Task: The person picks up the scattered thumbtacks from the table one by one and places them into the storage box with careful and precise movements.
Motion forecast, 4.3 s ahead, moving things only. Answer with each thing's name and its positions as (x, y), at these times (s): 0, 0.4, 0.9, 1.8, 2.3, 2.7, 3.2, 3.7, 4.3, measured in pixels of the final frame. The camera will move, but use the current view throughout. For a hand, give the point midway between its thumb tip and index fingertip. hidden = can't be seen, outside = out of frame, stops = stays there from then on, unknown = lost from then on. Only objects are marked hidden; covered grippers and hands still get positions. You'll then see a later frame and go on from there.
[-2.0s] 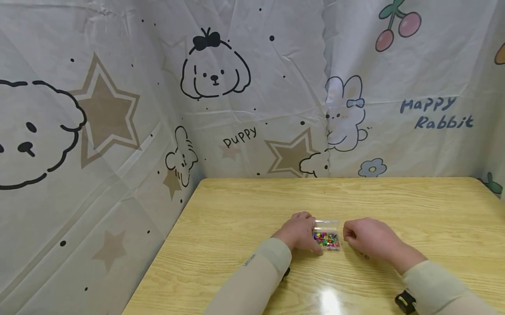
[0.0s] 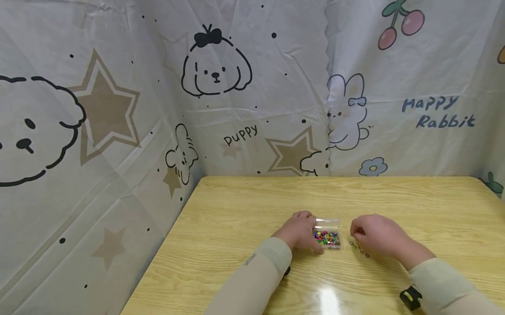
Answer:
small thumbtack: hidden (357, 243) (357, 243) (353, 239) (347, 237) (341, 237) (339, 238) stops
right hand: (343, 233) (349, 239) (350, 239) (345, 234) (339, 231) (334, 233) (331, 234) stops

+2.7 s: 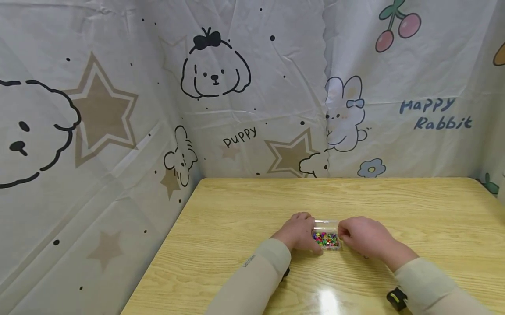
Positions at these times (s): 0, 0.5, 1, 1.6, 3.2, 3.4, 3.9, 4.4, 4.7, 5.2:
silver thumbtack: (351, 244) (351, 244) (351, 244) (351, 244) (351, 244) (349, 243) (349, 243) (347, 243) (343, 242) (338, 241)

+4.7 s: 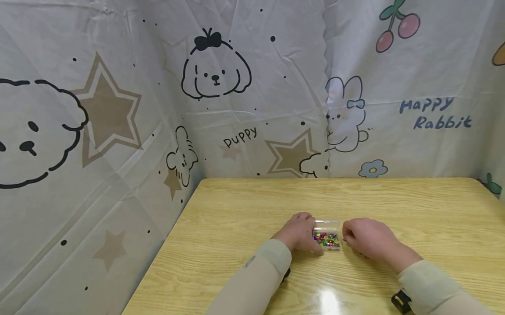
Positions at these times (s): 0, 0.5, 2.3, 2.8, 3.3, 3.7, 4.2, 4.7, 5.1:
metallic thumbtack: hidden hidden hidden hidden (354, 247) (354, 247) (353, 245) (347, 241) (342, 241)

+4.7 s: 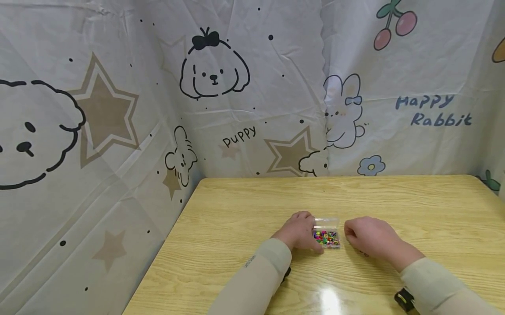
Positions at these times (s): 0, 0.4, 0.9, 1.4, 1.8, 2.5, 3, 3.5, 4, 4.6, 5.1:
metallic thumbtack: (347, 238) (342, 237) (337, 237) (335, 237) (336, 237) hidden hidden hidden hidden hidden hidden
colored thumbtack: hidden hidden hidden hidden hidden hidden (359, 244) (358, 243) (357, 242) (348, 239) (341, 238)
right hand: (340, 233) (334, 232) (329, 233) (329, 235) (328, 235) (340, 230) (351, 238) (352, 239) (350, 236) (340, 234) (333, 236)

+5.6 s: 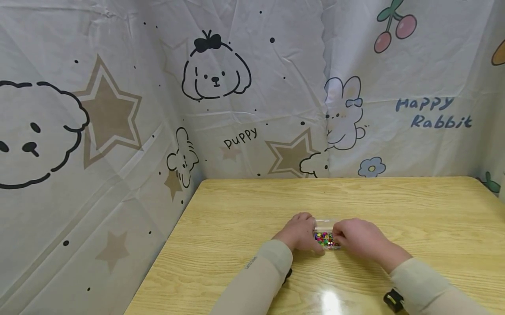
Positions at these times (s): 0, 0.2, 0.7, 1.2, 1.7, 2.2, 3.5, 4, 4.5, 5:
colored thumbtack: (363, 252) (363, 252) (363, 252) (363, 252) (363, 252) (363, 252) (361, 249) (355, 245) (347, 243) (339, 240)
right hand: (328, 235) (327, 236) (327, 238) (328, 237) (336, 235) (346, 235) (354, 244) (346, 242) (339, 239) (330, 238)

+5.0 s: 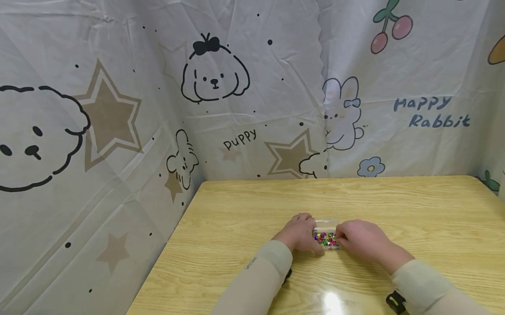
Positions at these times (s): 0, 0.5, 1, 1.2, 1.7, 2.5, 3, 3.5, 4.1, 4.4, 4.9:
dark metallic thumbtack: (368, 255) (368, 255) (368, 255) (368, 255) (368, 255) (367, 253) (366, 252) (360, 248) (352, 244) (348, 243) (340, 238)
right hand: (330, 238) (329, 238) (328, 238) (328, 237) (343, 239) (359, 247) (358, 246) (353, 243) (344, 241) (340, 239) (332, 236)

